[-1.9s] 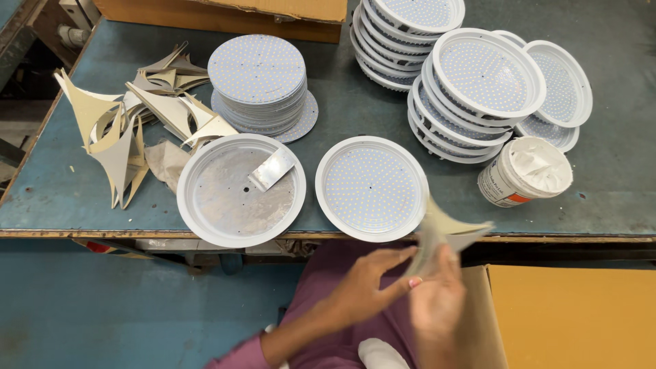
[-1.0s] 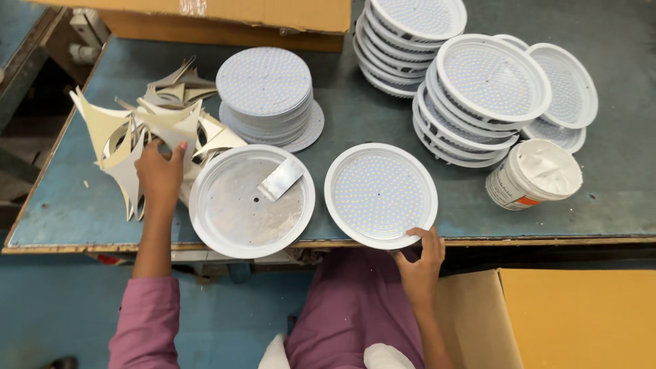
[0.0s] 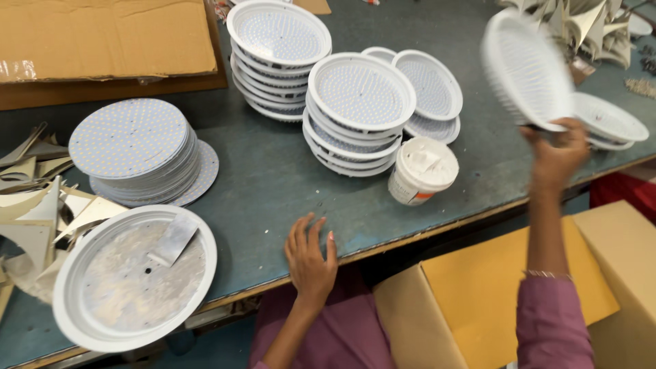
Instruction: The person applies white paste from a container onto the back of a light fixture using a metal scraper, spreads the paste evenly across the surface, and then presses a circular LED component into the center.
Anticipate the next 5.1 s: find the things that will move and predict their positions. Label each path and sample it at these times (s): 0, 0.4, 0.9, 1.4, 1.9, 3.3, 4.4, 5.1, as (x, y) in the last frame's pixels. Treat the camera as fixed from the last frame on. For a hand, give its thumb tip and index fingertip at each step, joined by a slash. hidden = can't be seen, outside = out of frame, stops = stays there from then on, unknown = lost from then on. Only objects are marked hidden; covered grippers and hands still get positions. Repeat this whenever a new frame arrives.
round white LED fixture: (528, 70) (444, 81) (439, 74) (435, 76) (430, 63) (439, 68) stops
round white LED fixture: (434, 128) (434, 128) (434, 128) (434, 128) (426, 101) (420, 97) stops
white paste tub: (422, 171) (422, 171) (422, 171) (422, 171) (422, 171) (429, 166) (449, 150) (449, 150)
right hand: (522, 128)/(550, 120) (452, 116)/(470, 106) (449, 115)/(462, 101) (461, 130)/(455, 130) (434, 110)/(435, 113) (406, 191)/(448, 167) (361, 173)/(406, 142) (359, 172)/(404, 146)

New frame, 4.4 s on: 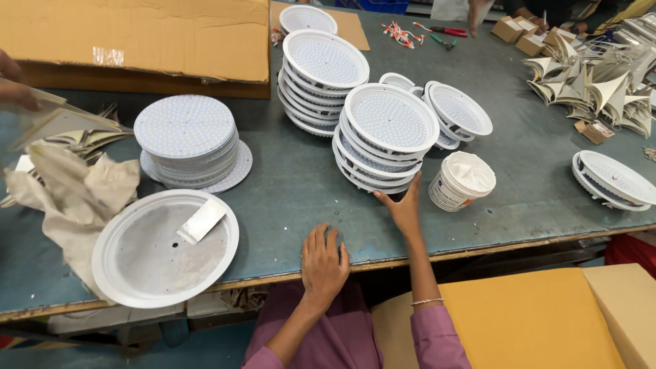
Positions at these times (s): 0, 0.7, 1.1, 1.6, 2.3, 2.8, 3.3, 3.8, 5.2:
round white LED fixture: (459, 109) (459, 109) (459, 109) (459, 109) (459, 109) (459, 109) (459, 106) (467, 103) (477, 187)
round white LED fixture: (447, 128) (447, 128) (447, 128) (447, 128) (447, 128) (447, 128) (441, 125) (449, 121) (456, 220)
white paste tub: (462, 181) (462, 181) (462, 181) (462, 181) (467, 173) (529, 152) stops
left hand: (342, 247)/(334, 229) (339, 248)/(333, 232) (337, 247)/(330, 232) (404, 247)/(408, 247) (440, 216)/(443, 218) (439, 211)/(444, 214) (441, 208)/(444, 209) (439, 208)/(444, 209) (432, 198)/(427, 182)
right hand: (376, 192)/(421, 169) (373, 191)/(419, 172) (372, 192)/(417, 171) (429, 215)/(438, 189) (440, 185)/(479, 179) (484, 179)/(488, 192) (462, 131)/(458, 134) (480, 125)/(474, 129) (519, 217)/(513, 225)

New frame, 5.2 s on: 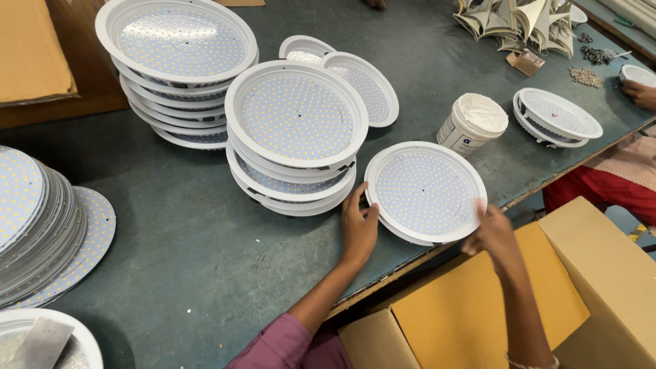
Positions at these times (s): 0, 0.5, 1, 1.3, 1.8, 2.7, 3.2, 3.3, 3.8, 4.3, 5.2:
round white LED fixture: (425, 191) (421, 188) (416, 192) (408, 189) (410, 187) (411, 236) (406, 234) (404, 233) (393, 228) (367, 191) (404, 239)
round white LED fixture: (408, 235) (407, 236) (398, 234) (399, 235) (397, 233) (408, 242) (403, 241) (402, 240) (391, 237) (364, 200) (402, 245)
round white LED fixture: (364, 89) (364, 89) (364, 89) (363, 89) (377, 62) (434, 191) (431, 190) (431, 189) (430, 191) (433, 180) (428, 193)
pair of small white LED fixtures: (305, 50) (305, 50) (305, 50) (305, 50) (305, 50) (305, 50) (305, 50) (305, 50) (319, 66) outside outside
left hand: (376, 205)/(365, 183) (364, 192)/(368, 184) (380, 201)/(366, 188) (382, 202)/(369, 196) (379, 201)/(369, 200) (378, 196)/(366, 191) (374, 190)/(376, 204) (380, 195)/(376, 202) stops
right hand: (474, 204)/(468, 211) (460, 206)/(451, 214) (431, 138)/(450, 132) (380, 112)/(388, 117) (410, 72)/(425, 65) (485, 190)/(480, 188) (468, 185)/(483, 179) (455, 160)/(473, 143) (336, 84)/(331, 95) (304, 72)/(295, 72) (486, 225)/(460, 223)

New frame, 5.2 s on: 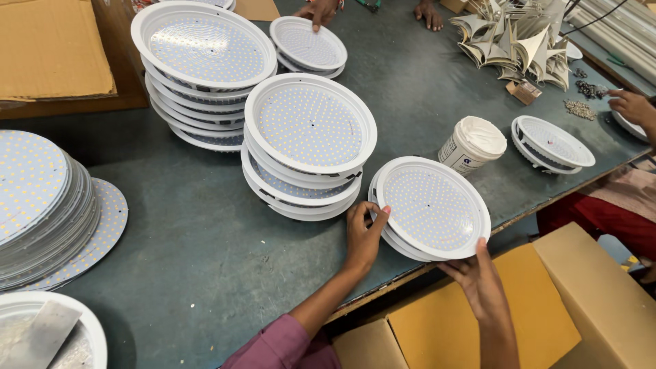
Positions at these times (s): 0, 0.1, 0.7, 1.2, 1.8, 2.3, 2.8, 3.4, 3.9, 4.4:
round white LED fixture: (406, 248) (406, 248) (393, 217) (388, 170) hidden hidden hidden hidden hidden hidden
round white LED fixture: (404, 254) (404, 254) (391, 222) (385, 175) hidden hidden hidden hidden hidden hidden
round white LED fixture: (432, 206) (431, 207) (411, 174) (394, 126) (323, 64) (299, 55) stops
left hand: (386, 211)/(379, 214) (385, 211)/(380, 212) (381, 210)/(363, 199) (384, 213)/(369, 206) (382, 215)/(373, 210) (380, 216)/(372, 210) (366, 214)/(369, 214) (369, 205)/(371, 211) (375, 208)/(376, 217) (325, 235)/(307, 229)
right hand: (483, 241)/(458, 238) (481, 239)/(459, 236) (424, 214)/(436, 199) (398, 158)/(395, 151) (341, 95)/(333, 101) (338, 99)/(328, 100) (351, 97)/(344, 96) (402, 216)/(397, 214) stops

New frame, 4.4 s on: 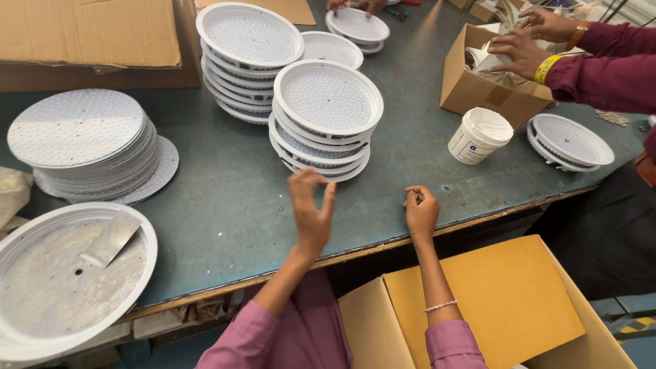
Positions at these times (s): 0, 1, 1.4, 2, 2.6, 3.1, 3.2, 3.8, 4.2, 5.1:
stack of white LED fixtures: (325, 118) (329, 118) (328, 120) (328, 120) (334, 114) (338, 104) stops
empty round white fixture housing: (72, 279) (72, 279) (72, 279) (72, 279) (72, 279) (72, 279) (72, 279) (72, 279) (80, 248) (249, 231)
left hand: (335, 185)/(321, 179) (339, 176)/(284, 136) (343, 186)/(287, 139) (343, 185)/(287, 138) (359, 174)/(306, 137) (371, 157)/(319, 132) (370, 155)/(319, 129) outside outside (195, 222)/(189, 232)
right hand: (411, 193)/(407, 191) (412, 195)/(407, 193) (413, 194)/(409, 192) (411, 194)/(407, 192) (412, 192)/(408, 191) (413, 194)/(409, 192) (416, 191)/(411, 190) (403, 196)/(398, 190) (158, 239)/(163, 227) (362, 212)/(358, 207)

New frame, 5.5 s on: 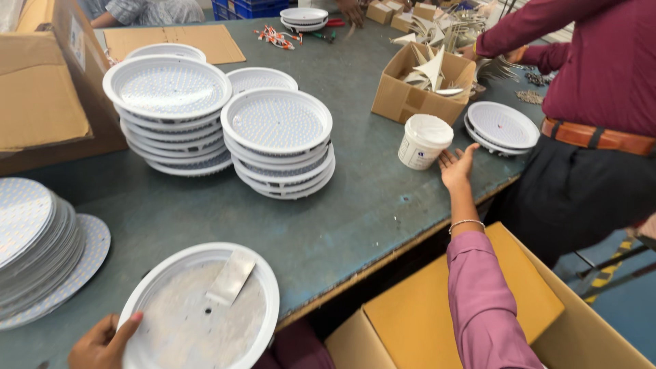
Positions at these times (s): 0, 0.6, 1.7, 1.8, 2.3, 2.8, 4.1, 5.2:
white paste tub: (424, 141) (424, 149) (302, 246) stops
empty round white fixture housing: (201, 311) (192, 310) (216, 303) (217, 307) (217, 304) (218, 302) (199, 216) (197, 317)
flat metal scraper: (231, 279) (231, 279) (231, 279) (231, 279) (226, 285) (213, 288) (311, 320) (292, 312)
left hand: (137, 318)/(130, 333) (132, 314)/(126, 328) (138, 306)/(136, 321) (137, 309)/(133, 328) (129, 313)/(126, 335) (134, 311)/(131, 333) (169, 269)/(165, 269) (113, 319)/(115, 336)
right hand: (482, 139)/(455, 144) (477, 129)/(436, 132) (375, 264)/(372, 255) (334, 296)/(333, 287) (235, 286)/(217, 267) (222, 293)/(207, 288) (298, 327)/(304, 313) (292, 319)/(289, 308)

